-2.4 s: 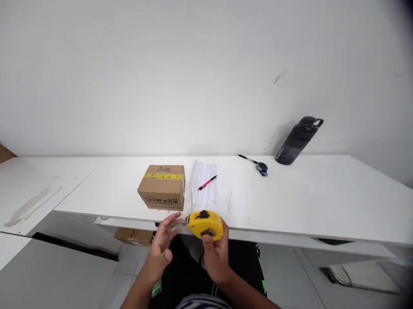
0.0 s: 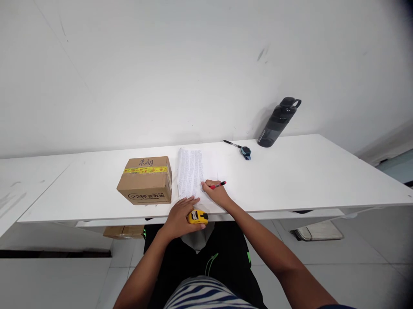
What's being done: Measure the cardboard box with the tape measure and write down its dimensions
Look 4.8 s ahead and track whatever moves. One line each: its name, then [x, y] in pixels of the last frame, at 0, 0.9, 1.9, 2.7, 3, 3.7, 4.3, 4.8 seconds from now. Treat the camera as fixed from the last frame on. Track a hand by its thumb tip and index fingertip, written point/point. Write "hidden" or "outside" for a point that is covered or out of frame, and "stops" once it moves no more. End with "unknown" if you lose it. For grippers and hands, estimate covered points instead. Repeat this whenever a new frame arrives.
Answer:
small cardboard box with yellow tape: [146, 179] [146, 179] [146, 179] [149, 198] [152, 199] [147, 190] [139, 193] [149, 198]
yellow tape measure: [199, 217] [198, 217] [191, 220] [117, 177] [120, 180] [175, 178] [149, 163] [126, 178]
red and black pen: [215, 185] [216, 185] [195, 186] stops
left hand: [205, 229]/[203, 206] [205, 228]/[202, 206] [199, 233]/[194, 213] [134, 199]/[130, 188] [139, 201]/[133, 190] [135, 196]/[131, 187] [145, 208]/[129, 196] [131, 194]/[126, 186]
right hand: [202, 183]/[210, 191] [203, 183]/[212, 190] [208, 180]/[208, 171] [117, 183]/[121, 167] [119, 186]/[120, 172] [172, 186]/[173, 174] [144, 171]/[151, 159] [123, 184]/[127, 172]

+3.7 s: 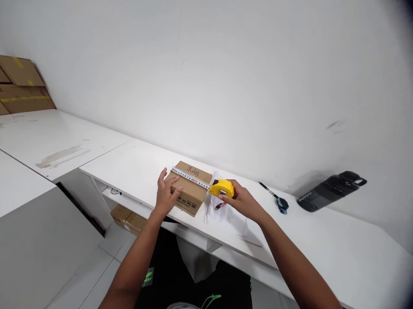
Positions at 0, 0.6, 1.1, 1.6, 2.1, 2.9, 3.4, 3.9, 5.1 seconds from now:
small cardboard box with yellow tape: [189, 187] [188, 186] [189, 194] [191, 190] [192, 189] [187, 190] [188, 196] [191, 194] [188, 183]
yellow tape measure: [222, 189] [208, 166] [181, 169] [215, 187] [223, 193] [212, 183] [180, 168] [189, 171] [233, 207]
left hand: [180, 187]/[177, 179] [189, 200]/[179, 185] [178, 183]/[173, 175] [177, 182]/[176, 176] [177, 181]/[175, 175] [162, 194]/[154, 185] [180, 185]/[168, 173] [175, 184]/[172, 173] [181, 197]/[170, 183]
right hand: [219, 195]/[220, 185] [204, 171]/[209, 164] [179, 173]/[183, 165] [212, 192]/[215, 182] [221, 198]/[223, 188] [216, 180]/[212, 178] [178, 174]/[179, 162] [188, 179]/[188, 167] [237, 207]/[232, 203]

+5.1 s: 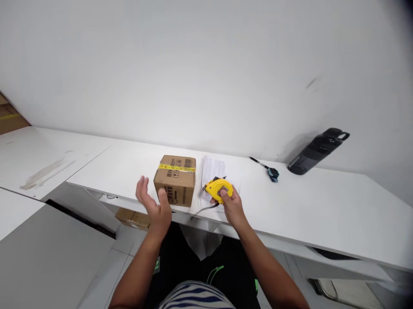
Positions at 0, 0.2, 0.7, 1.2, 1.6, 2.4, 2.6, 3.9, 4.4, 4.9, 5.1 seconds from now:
small cardboard box with yellow tape: [176, 179] [176, 179] [176, 179] [176, 179] [176, 179] [176, 179] [176, 179] [176, 179] [176, 179] [176, 179] [179, 189]
yellow tape measure: [219, 190] [215, 215] [217, 222] [216, 215] [217, 216] [217, 217] [217, 216] [217, 216] [210, 229] [187, 191] [160, 162]
red and black pen: [214, 200] [214, 200] [216, 180] [242, 194] [236, 196] [238, 196] [237, 197] [239, 196] [214, 186] stops
left hand: [163, 193]/[151, 181] [205, 228]/[200, 208] [219, 230]/[220, 213] [221, 222]/[220, 207] [221, 224]/[219, 207] [221, 224]/[220, 207] [221, 224]/[220, 207] [221, 224]/[220, 207] [220, 237]/[219, 211] [133, 215]/[139, 174] [157, 178]/[146, 175]
right hand: [221, 190]/[218, 186] [224, 212]/[208, 211] [226, 180]/[222, 177] [227, 187]/[225, 196] [221, 192]/[227, 202] [223, 190]/[228, 201] [223, 191]/[231, 202] [225, 189]/[228, 200] [230, 186]/[230, 178] [178, 203]/[190, 173] [160, 167]/[162, 154]

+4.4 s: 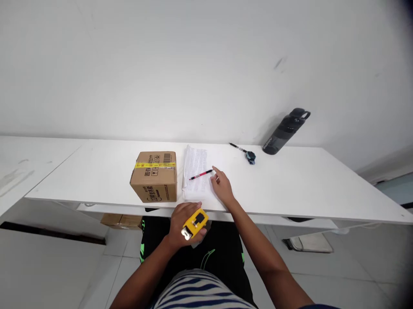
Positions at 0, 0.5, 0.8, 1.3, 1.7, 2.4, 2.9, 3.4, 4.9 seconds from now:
small cardboard box with yellow tape: [154, 176] [154, 176] [161, 188] [160, 188] [160, 186] [146, 188] [162, 202] [161, 200] [153, 213]
yellow tape measure: [195, 224] [161, 194] [134, 163] [183, 170] [188, 175] [138, 155] [136, 170] [175, 187] [185, 178]
left hand: [205, 230]/[202, 205] [100, 232]/[107, 181] [134, 181]/[123, 178] [135, 181]/[139, 168] [132, 179]/[137, 168] [120, 188]/[105, 183] [128, 186]/[132, 176] [132, 185]/[139, 177] [111, 203]/[125, 205]
right hand: [212, 177]/[212, 169] [152, 209]/[164, 173] [134, 169]/[136, 154] [178, 177]/[182, 165] [185, 184]/[188, 167] [135, 163]/[142, 150] [134, 179]/[140, 167] [170, 196]/[176, 179] [188, 175]/[185, 178]

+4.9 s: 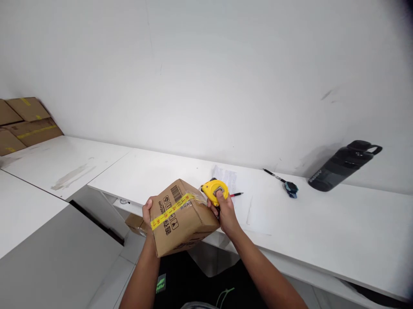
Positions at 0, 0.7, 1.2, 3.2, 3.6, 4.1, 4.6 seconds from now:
small cardboard box with yellow tape: [181, 218] [163, 207] [175, 205] [174, 172] stops
yellow tape measure: [215, 191] [163, 181] [152, 178] [217, 216] stops
red and black pen: [234, 195] [234, 195] [234, 195] [234, 195] [230, 191] [232, 186] [252, 210]
left hand: [151, 199]/[159, 204] [131, 188]/[142, 184] [152, 191]/[145, 183] unknown
right hand: [219, 189]/[215, 192] [160, 183]/[168, 176] [149, 184]/[156, 178] [227, 230]/[220, 207] [243, 192]/[238, 187] [240, 191]/[237, 191] [234, 201]/[237, 212]

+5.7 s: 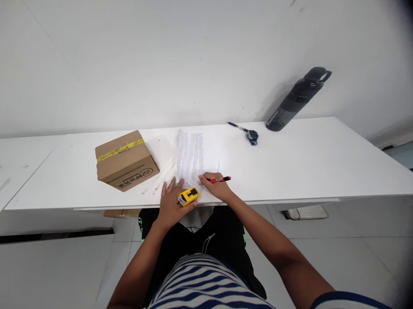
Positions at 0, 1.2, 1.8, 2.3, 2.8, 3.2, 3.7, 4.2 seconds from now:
small cardboard box with yellow tape: [126, 160] [126, 160] [126, 160] [126, 160] [126, 160] [122, 158] [139, 181] [148, 185]
yellow tape measure: [188, 197] [187, 197] [187, 197] [180, 208] [183, 206] [193, 204] [147, 173] [100, 175]
red and black pen: [217, 179] [217, 181] [223, 179] [190, 172] stops
left hand: [195, 203]/[190, 192] [195, 203]/[189, 192] [194, 202]/[189, 192] [191, 212]/[182, 198] [178, 226]/[170, 177] [129, 167]/[118, 153] [123, 199]/[116, 183] [114, 199]/[108, 190]
right hand: [199, 176]/[206, 185] [202, 175]/[211, 184] [205, 170]/[209, 180] [202, 173]/[202, 163] [183, 224]/[182, 198] [192, 213]/[193, 204] [138, 185]/[149, 164] [107, 185]/[103, 169]

